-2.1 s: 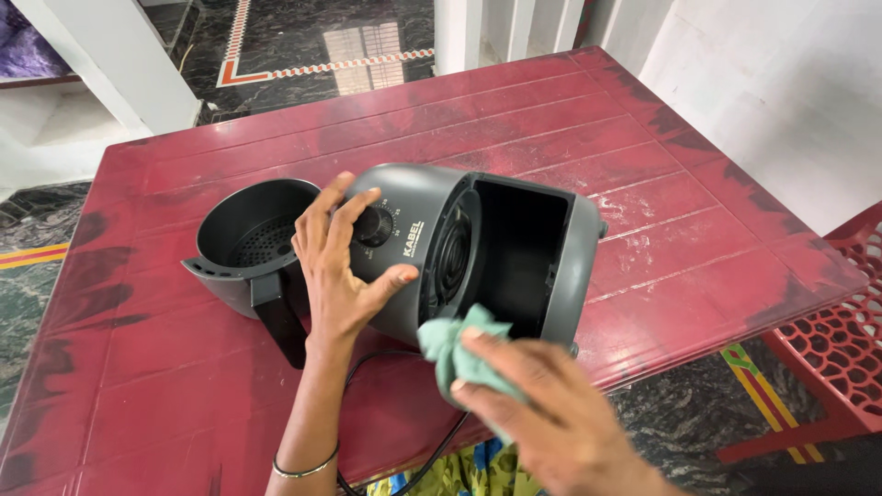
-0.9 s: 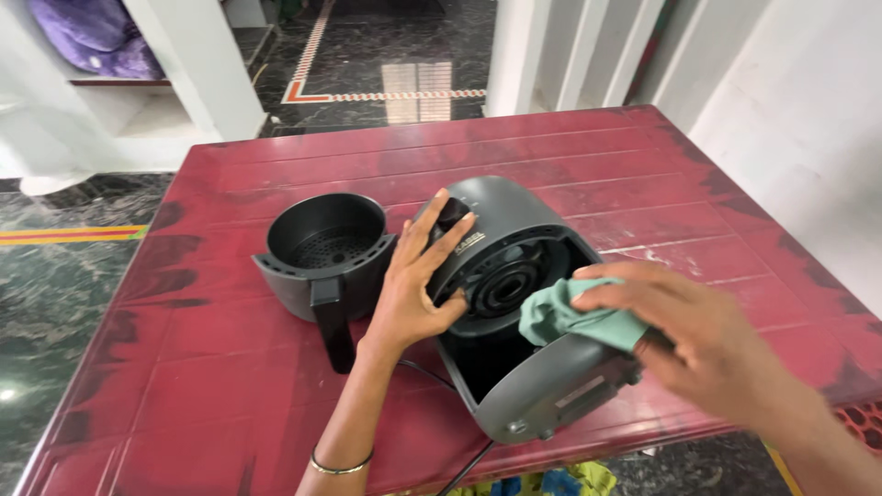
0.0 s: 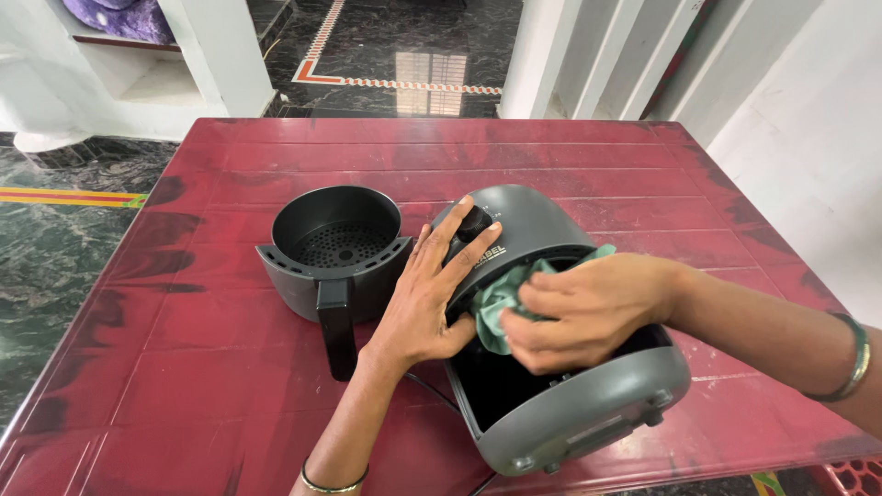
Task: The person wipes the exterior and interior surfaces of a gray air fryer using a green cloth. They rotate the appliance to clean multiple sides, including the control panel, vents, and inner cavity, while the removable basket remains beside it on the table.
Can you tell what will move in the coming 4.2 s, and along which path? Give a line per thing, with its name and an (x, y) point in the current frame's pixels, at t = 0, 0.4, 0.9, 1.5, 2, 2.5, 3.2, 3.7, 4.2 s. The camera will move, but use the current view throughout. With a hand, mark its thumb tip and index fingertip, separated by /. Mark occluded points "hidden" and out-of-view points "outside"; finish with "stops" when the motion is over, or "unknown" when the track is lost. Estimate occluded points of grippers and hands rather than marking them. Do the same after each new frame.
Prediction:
green cloth: (507, 303) (501, 306) (520, 300) (479, 318) (584, 300) (475, 276) (597, 243) (489, 279) (505, 262)
left hand: (470, 317)/(499, 227) (468, 317)/(494, 228) (473, 304)/(490, 225) (471, 294)/(486, 225) (468, 292)/(491, 228) (448, 307)/(487, 226) (454, 306)/(486, 229) (446, 316)/(467, 212) (434, 314)/(466, 212)
right hand: (535, 337)/(521, 327) (541, 315)/(519, 299) (559, 300)/(531, 283) (521, 360)/(520, 346) (615, 310)/(589, 300) (498, 332)/(489, 320) (638, 243)/(600, 247) (513, 292)/(486, 277) (520, 295)/(514, 279)

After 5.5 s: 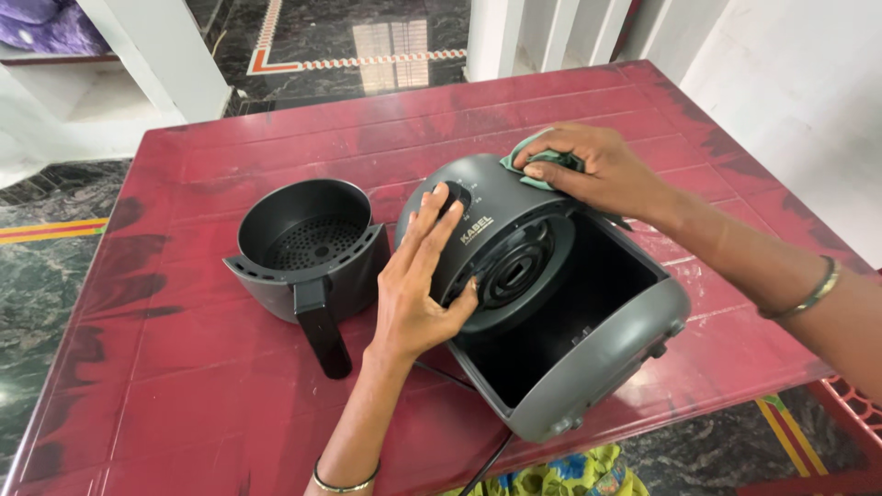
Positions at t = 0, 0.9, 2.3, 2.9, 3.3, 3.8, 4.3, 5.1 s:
gray air fryer: (535, 292) (546, 302) (541, 331) (540, 327) (538, 311) (529, 317) (532, 348) (536, 307)
green cloth: (540, 165) (493, 193) (658, 297) (648, 291) (633, 269) (639, 300) (660, 395) (634, 338)
left hand: (469, 282)/(456, 205) (453, 314)/(457, 272) (493, 347)/(456, 277) (490, 338)/(443, 283) (491, 306)/(446, 255) (502, 367)/(443, 313) (523, 483)/(469, 440) (524, 404)/(488, 383)
right hand: (528, 172)/(517, 162) (537, 253)/(474, 215) (647, 355)/(616, 334) (654, 345)/(620, 338) (639, 312)/(611, 314) (615, 334)/(615, 339) (616, 415)/(633, 432) (611, 371)/(601, 373)

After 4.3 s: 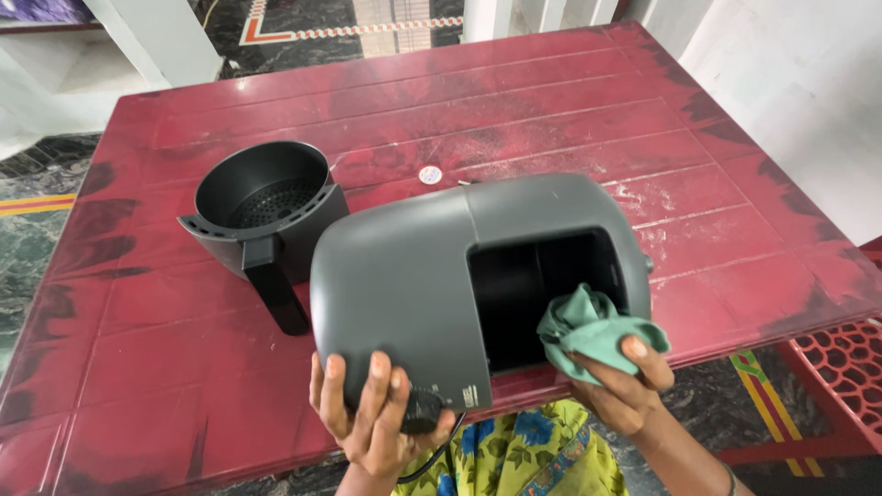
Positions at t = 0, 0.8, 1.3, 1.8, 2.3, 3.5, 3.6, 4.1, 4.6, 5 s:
gray air fryer: (471, 289) (475, 250) (475, 240) (472, 239) (469, 237) (477, 244) (476, 240) (471, 243) (471, 237) (478, 239)
green cloth: (595, 335) (577, 283) (512, 246) (500, 246) (517, 269) (491, 233) (487, 228) (514, 305) (522, 267) (504, 268)
left hand: (449, 406)/(400, 367) (461, 340)/(426, 320) (459, 340)/(427, 319) (461, 336)/(425, 317) (458, 336)/(426, 320) (462, 340)/(431, 325) (462, 338)/(429, 321) (457, 338)/(428, 325) (459, 335)/(426, 320) (457, 342)/(419, 319)
right hand: (555, 354)/(567, 368) (556, 314)/(543, 315) (492, 301)/(495, 271) (488, 306)/(482, 272) (505, 305)/(512, 277) (501, 265)/(492, 236) (501, 268)/(484, 237) (526, 354)/(513, 330) (529, 324)/(532, 299) (525, 312)/(503, 279)

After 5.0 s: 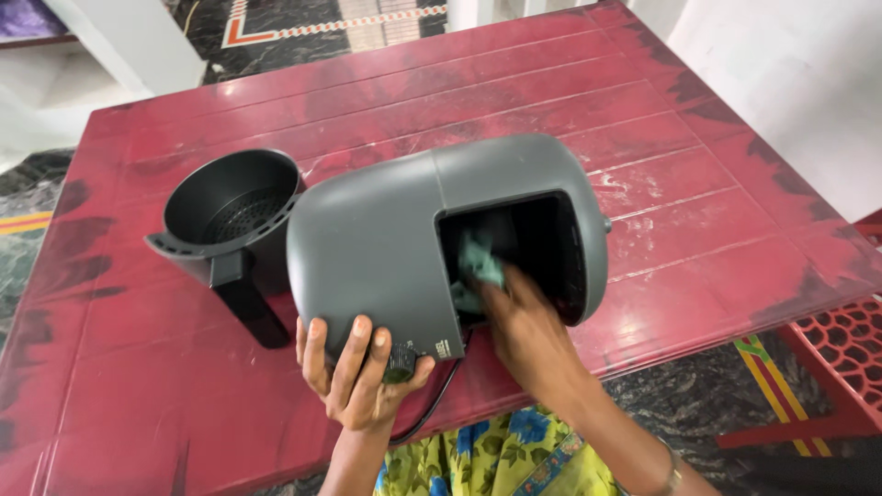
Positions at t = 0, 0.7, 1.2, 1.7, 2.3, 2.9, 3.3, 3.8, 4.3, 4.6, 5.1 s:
gray air fryer: (444, 245) (439, 251) (437, 254) (441, 256) (438, 265) (442, 267) (446, 260) (442, 267) (427, 272) (423, 270) (418, 279)
green cloth: (477, 270) (475, 305) (460, 337) (433, 315) (397, 287) (452, 194) (337, 256) (346, 216) (447, 216) (493, 166) (494, 211)
left hand: (427, 353)/(386, 332) (411, 354)/(361, 318) (410, 351)/(361, 317) (413, 345)/(343, 329) (387, 306)/(318, 321) (416, 352)/(283, 338) (415, 350)/(282, 345) (413, 356)/(280, 334) (382, 349)/(280, 308) (361, 339)/(330, 298) (378, 309)/(298, 255)
right hand: (500, 315)/(477, 282) (481, 344)/(471, 316) (489, 366)/(468, 345) (427, 376)/(395, 354) (337, 358)/(317, 315) (381, 239)/(364, 202) (297, 348)/(280, 314) (356, 278)/(298, 245) (480, 259)/(435, 231) (498, 168)/(470, 149) (499, 208)/(482, 184)

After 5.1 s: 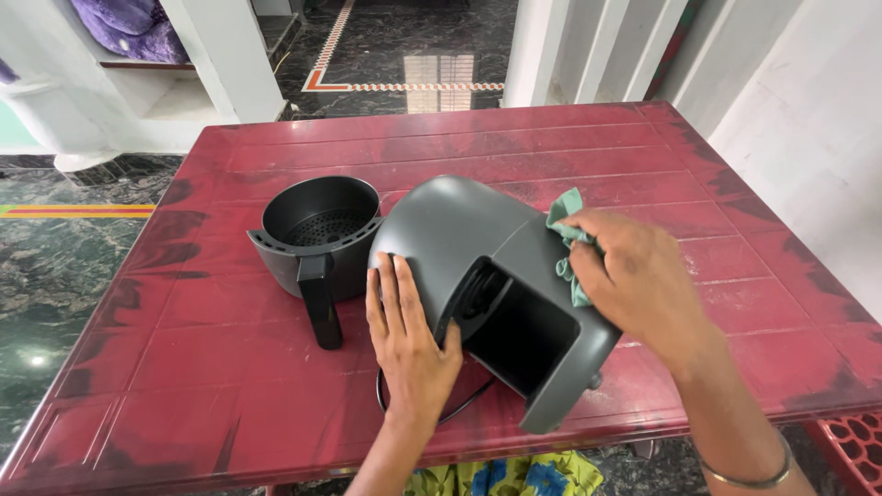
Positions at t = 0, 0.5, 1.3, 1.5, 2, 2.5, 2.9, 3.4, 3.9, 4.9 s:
gray air fryer: (493, 295) (482, 289) (474, 275) (467, 278) (487, 289) (471, 274) (455, 283) (474, 280) (458, 274) (464, 274)
green cloth: (571, 245) (541, 294) (527, 287) (513, 312) (494, 322) (469, 239) (536, 221) (567, 260) (460, 233) (508, 329)
left hand: (446, 320)/(397, 257) (419, 279)/(411, 201) (482, 348)/(456, 296) (432, 317)/(416, 278) (394, 299)/(403, 277) (350, 241)/(372, 232) (345, 252)/(367, 241) (430, 324)/(363, 245) (358, 267)/(353, 236) (398, 309)/(376, 285)
right hand: (576, 243)/(563, 222) (532, 310)/(538, 277) (514, 339)/(518, 282) (491, 366)/(502, 308) (486, 386)/(485, 341) (445, 308)/(440, 274) (520, 244)/(521, 214) (546, 284)/(549, 248) (431, 275)/(428, 241) (476, 370)/(492, 311)

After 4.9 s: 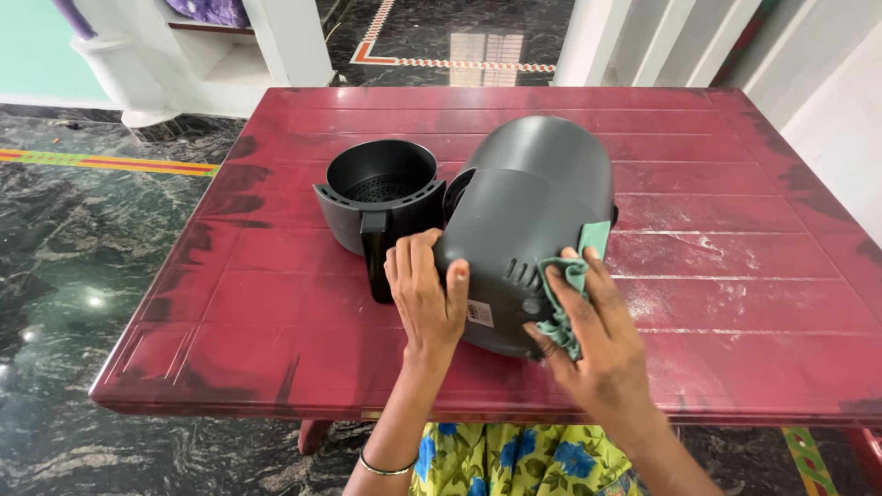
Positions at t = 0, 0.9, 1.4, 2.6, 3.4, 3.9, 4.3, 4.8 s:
gray air fryer: (529, 231) (555, 219) (557, 213) (541, 214) stops
green cloth: (568, 289) (636, 263) (594, 276) (654, 289) (637, 281) (645, 267) (628, 254) (610, 251)
left hand: (463, 258)/(440, 237) (565, 294)/(513, 252) (556, 298)/(497, 254) (534, 297)/(486, 263) stops
right hand: (530, 326)/(555, 269) (658, 230)/(655, 226) (564, 296)/(569, 264) (617, 290)/(640, 255) (611, 271)/(613, 257) (612, 248)/(631, 253) (598, 238)/(621, 244) (602, 237)/(602, 223)

